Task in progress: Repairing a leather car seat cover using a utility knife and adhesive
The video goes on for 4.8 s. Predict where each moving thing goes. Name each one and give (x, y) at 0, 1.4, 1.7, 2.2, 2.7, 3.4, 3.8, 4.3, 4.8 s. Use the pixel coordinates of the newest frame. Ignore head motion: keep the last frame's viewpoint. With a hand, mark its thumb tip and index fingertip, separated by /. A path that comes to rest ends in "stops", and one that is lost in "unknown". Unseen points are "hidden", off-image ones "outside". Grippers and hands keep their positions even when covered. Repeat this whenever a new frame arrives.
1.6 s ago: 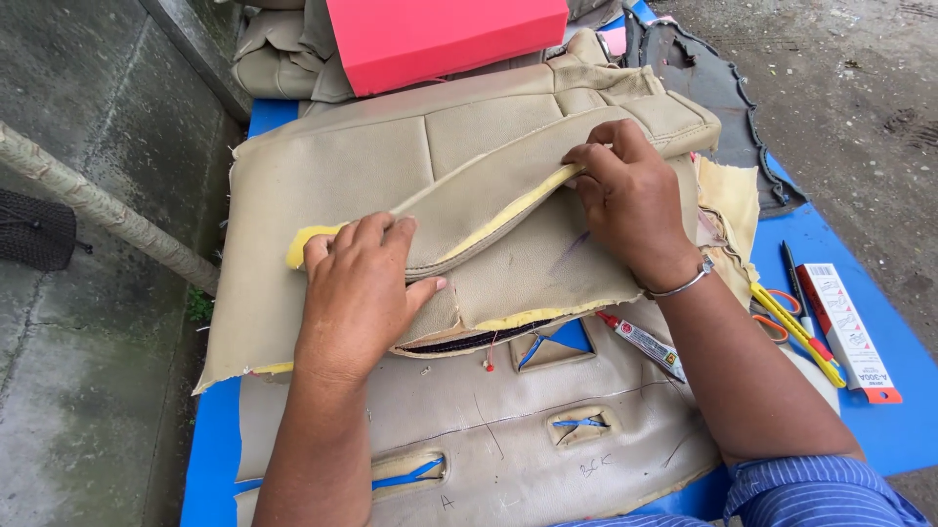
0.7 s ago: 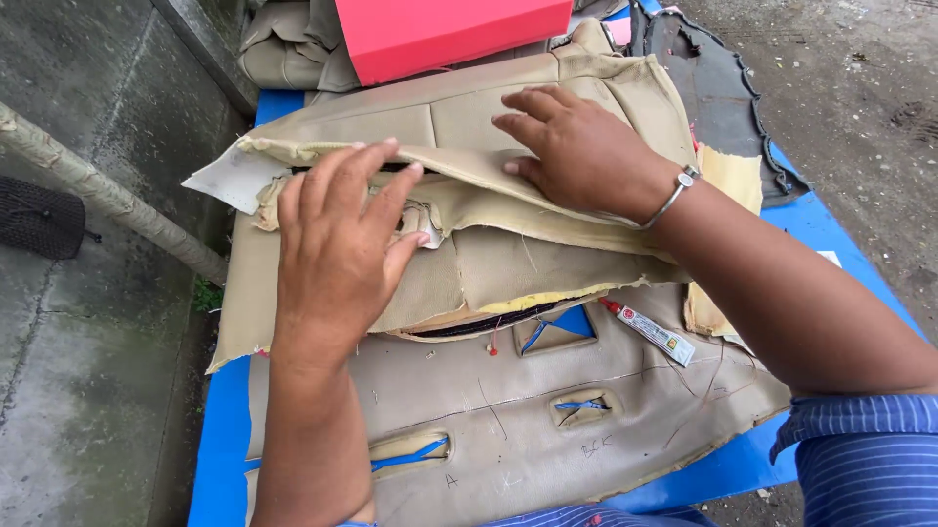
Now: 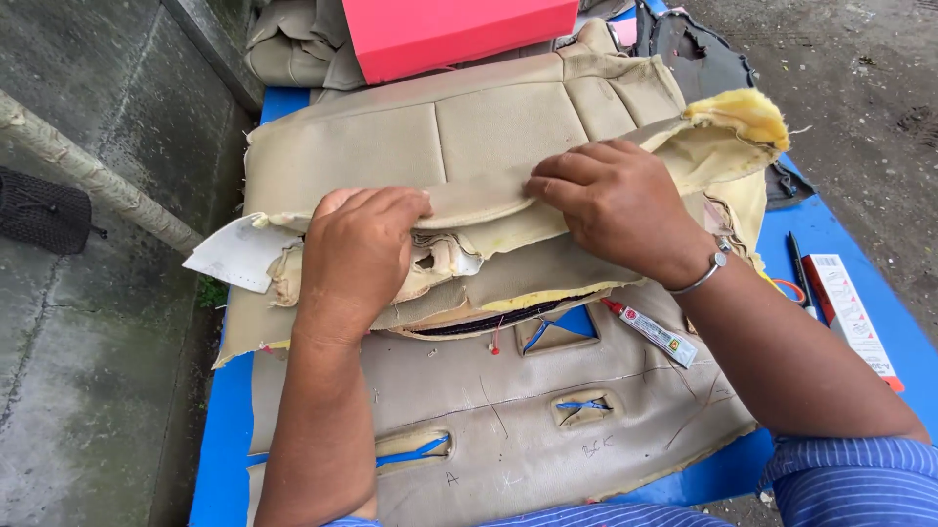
long beige leather strip with foam backing: (476, 220) (498, 204) (489, 197) (492, 201) stops
glue tube with red nozzle: (655, 334) (617, 209) (551, 213) (542, 231) (552, 211) (591, 200) (602, 194) (636, 169) (714, 134)
left hand: (400, 221)/(428, 204) (484, 184)/(472, 204) (472, 178)/(471, 195) stops
right hand: (561, 179)/(528, 181) (642, 231)/(608, 192) (574, 222)/(559, 201) (539, 245)/(543, 210) (525, 215)/(527, 208) (557, 206)/(560, 202) (567, 201)/(575, 198) (609, 176)/(617, 172) (681, 145)/(690, 147)

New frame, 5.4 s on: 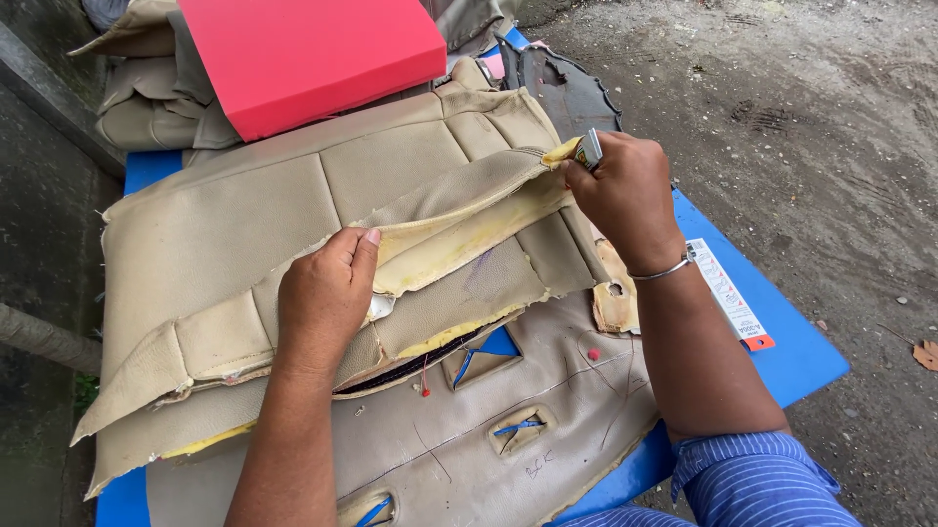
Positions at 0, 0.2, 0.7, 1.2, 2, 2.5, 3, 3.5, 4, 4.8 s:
long beige leather strip with foam backing: (396, 249) (396, 250) (385, 253) (379, 259) (384, 252) (383, 254) (385, 254) (382, 254) stops
glue tube with red nozzle: (585, 152) (528, 200) (429, 280) (418, 270) (471, 228) (537, 199) (518, 199) (490, 223) (467, 235) (413, 284)
left hand: (368, 231)/(371, 244) (370, 231)/(373, 245) (362, 232)/(364, 261) (356, 233)/(359, 267) (349, 235)/(353, 267) stops
right hand: (568, 165)/(572, 161) (495, 210)/(499, 203) (415, 285)/(401, 267) (412, 280)/(389, 273) (462, 239)/(445, 227) (517, 193)/(513, 179) (501, 195)/(493, 181) (477, 223)/(466, 212) (457, 238)/(443, 228) (407, 290)/(386, 280)

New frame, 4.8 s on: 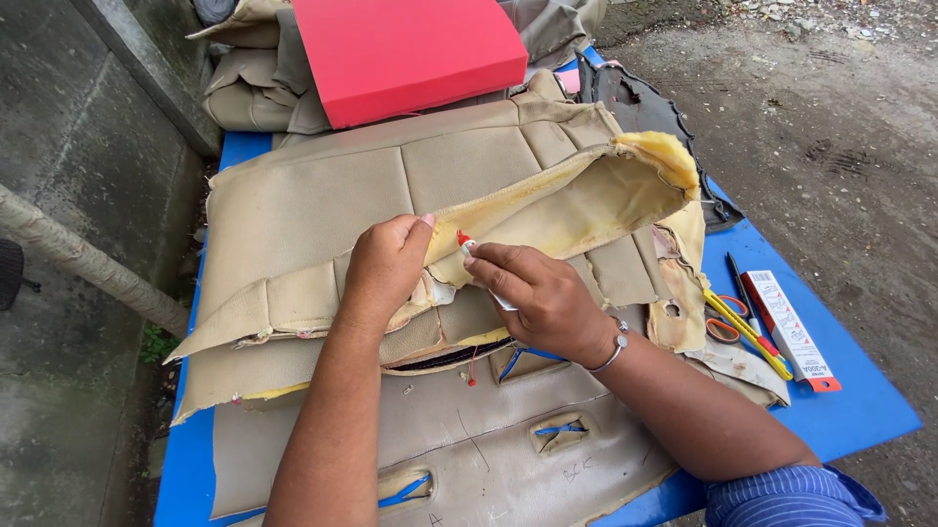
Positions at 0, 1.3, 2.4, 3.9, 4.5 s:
long beige leather strip with foam backing: (447, 246) (463, 248) (466, 245) (469, 246) (480, 222)
glue tube with red nozzle: (487, 271) (555, 371) (521, 404) stops
left hand: (424, 220)/(424, 251) (444, 227)/(444, 237) (480, 249)/(474, 261) (499, 267)/(476, 219) (445, 268)/(440, 232)
right hand: (479, 276)/(462, 264) (555, 381)/(574, 369) (552, 275)/(533, 272) (532, 235)/(555, 180) (534, 230)/(524, 188)

